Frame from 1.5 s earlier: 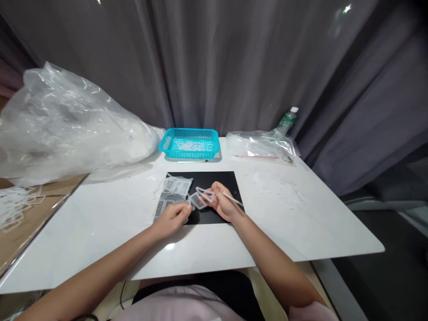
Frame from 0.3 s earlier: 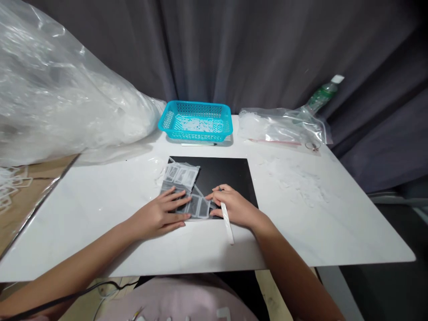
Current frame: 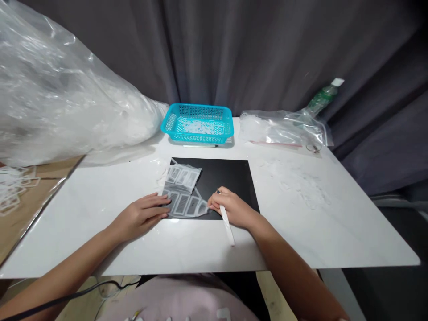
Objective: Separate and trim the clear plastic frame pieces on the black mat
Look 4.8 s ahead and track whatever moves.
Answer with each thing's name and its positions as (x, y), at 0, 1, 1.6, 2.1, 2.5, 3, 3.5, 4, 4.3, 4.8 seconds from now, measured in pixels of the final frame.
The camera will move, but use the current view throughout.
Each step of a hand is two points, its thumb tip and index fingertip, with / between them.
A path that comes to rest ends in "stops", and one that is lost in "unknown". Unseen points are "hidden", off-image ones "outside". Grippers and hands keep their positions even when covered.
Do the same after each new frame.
clear plastic sheet of frames: (182, 193) (195, 192) (191, 188) stops
white craft knife: (227, 225) (231, 191) (241, 185) (226, 195) (230, 186) (229, 196) (235, 199) (233, 195) (230, 190) (236, 189)
left hand: (164, 214)/(171, 210) (195, 187)/(200, 175) (211, 195)/(215, 180) (212, 200)/(219, 187) (212, 201)/(219, 187) (212, 199)/(218, 182) (213, 198)/(218, 178) (211, 200)/(220, 181) (211, 196)/(216, 178) (212, 198)/(214, 188)
right hand: (212, 206)/(220, 213) (224, 180)/(231, 180) (240, 179)/(243, 174) (222, 181)/(220, 180) (225, 175)/(233, 176) (226, 180)/(222, 181) (230, 189)/(233, 185) (229, 187)/(232, 182) (221, 175)/(232, 177) (229, 176)/(237, 178)

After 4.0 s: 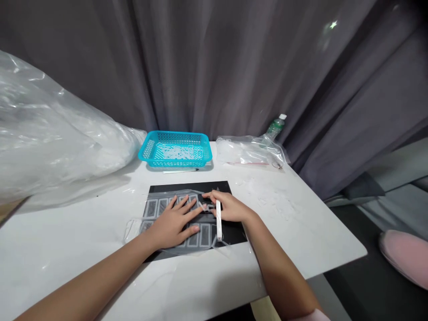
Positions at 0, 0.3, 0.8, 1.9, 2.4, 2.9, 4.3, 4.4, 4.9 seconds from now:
white craft knife: (219, 220) (216, 215) (221, 213) (229, 209) (233, 214) (218, 208) (227, 242) (229, 245) (265, 251)
small clear plastic frame: (219, 243) (219, 243) (219, 243) (219, 243) (219, 243) (219, 243) hidden hidden (240, 247)
left hand: (198, 229)/(205, 207) (197, 224)/(201, 204) (198, 227)/(200, 216) (198, 227)/(203, 211) (198, 226)/(203, 211) (198, 227)/(203, 210) (203, 240)/(210, 219) (210, 238)/(214, 217) (210, 238)/(216, 217)
right hand: (214, 212)/(217, 207) (206, 201)/(216, 202) (213, 200)/(221, 202) (218, 198)/(224, 196) (225, 205)/(230, 201) (214, 192)/(221, 195) (220, 227)/(225, 226) (222, 230)/(228, 227) (245, 253)/(253, 240)

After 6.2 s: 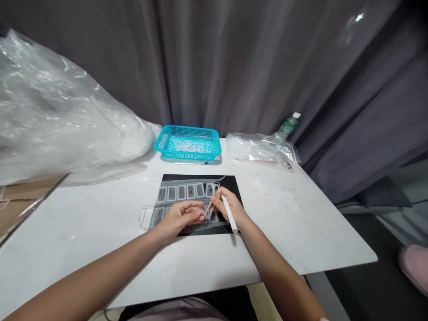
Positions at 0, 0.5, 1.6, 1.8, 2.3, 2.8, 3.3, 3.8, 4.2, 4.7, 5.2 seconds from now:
white craft knife: (229, 213) (231, 234) (231, 223) (232, 225) (232, 223) (231, 226) (231, 226) (231, 254) (231, 265) (226, 255) (216, 253)
small clear plastic frame: (210, 210) (216, 235) (207, 225) (206, 227) (208, 228) (207, 227) (207, 227) (205, 225) (206, 221) (201, 217) (201, 213)
left hand: (202, 214)/(204, 205) (201, 245)/(210, 244) (198, 232)/(206, 229) (196, 238)/(205, 240) (195, 238)/(206, 237) (195, 238)/(205, 238) (195, 239)/(206, 238) (195, 238)/(204, 239) (197, 234)/(203, 236) (198, 222)/(197, 229) (193, 219)/(191, 227)
right hand: (210, 198)/(217, 201) (210, 225)/(222, 220) (208, 235)/(213, 233) (208, 237)/(214, 234) (215, 234)/(217, 234) (214, 235)/(216, 236) (214, 235)/(216, 236) (213, 239)/(212, 244) (215, 237)/(208, 239) (208, 234)/(204, 235) (213, 223)/(205, 219)

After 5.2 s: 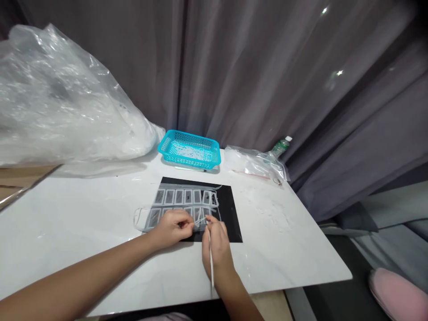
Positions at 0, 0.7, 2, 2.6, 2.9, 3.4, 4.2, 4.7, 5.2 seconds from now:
white craft knife: (211, 260) (260, 215) (216, 226) (219, 231) (218, 231) (239, 216) (219, 222) stops
small clear plastic frame: (199, 218) (188, 234) (187, 226) (198, 221) (199, 225) (194, 221) (189, 217) stops
left hand: (191, 224)/(189, 232) (186, 217)/(178, 223) (175, 195)/(205, 213) (196, 217)/(196, 216) (195, 220)/(191, 211) (191, 221)/(193, 215) (187, 219)/(188, 210) stops
right hand: (210, 230)/(203, 225) (249, 204)/(248, 206) (199, 216)/(205, 216) (203, 218)/(215, 226) (201, 221)/(212, 228) (239, 203)/(225, 196) (200, 214)/(198, 220) stops

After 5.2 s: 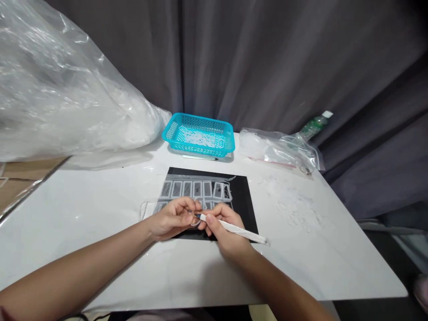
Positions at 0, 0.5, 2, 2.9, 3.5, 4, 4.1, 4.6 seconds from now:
white craft knife: (233, 229) (235, 231) (231, 251) (241, 221) (295, 211) (242, 231) (243, 230) (249, 223)
left hand: (193, 221)/(192, 212) (193, 219)/(191, 211) (197, 215)/(192, 209) (193, 215)/(195, 199) (205, 236)/(214, 224) (204, 262)/(219, 230) (206, 267)/(223, 237) (205, 264)/(224, 263)
right hand: (206, 215)/(206, 221) (208, 215)/(207, 220) (207, 221)/(203, 221) (224, 201)/(217, 198) (294, 191)/(298, 196) (226, 209)/(228, 215) (227, 208)/(230, 214) (232, 205)/(235, 198)

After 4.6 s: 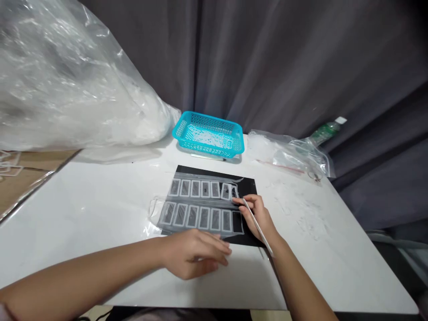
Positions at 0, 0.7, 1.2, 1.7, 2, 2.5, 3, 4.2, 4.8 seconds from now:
white craft knife: (257, 226) (254, 221) (256, 218) (252, 210) (252, 213) (255, 216) (257, 213) (249, 213) (248, 216)
left hand: (214, 264)/(233, 264) (215, 292)/(233, 277) (220, 273)/(233, 264) (220, 232)/(225, 208) (223, 241)/(226, 211) (223, 240)/(226, 212) (223, 241)/(226, 209) (221, 227)/(223, 203) (222, 225)/(223, 202)
right hand: (240, 206)/(244, 200) (237, 209)/(235, 204) (237, 207)/(235, 202) (230, 204)/(227, 201) (231, 206)/(227, 202) (231, 205)/(228, 204) (233, 204)/(230, 204) (227, 206)/(224, 204) (226, 209)/(225, 205)

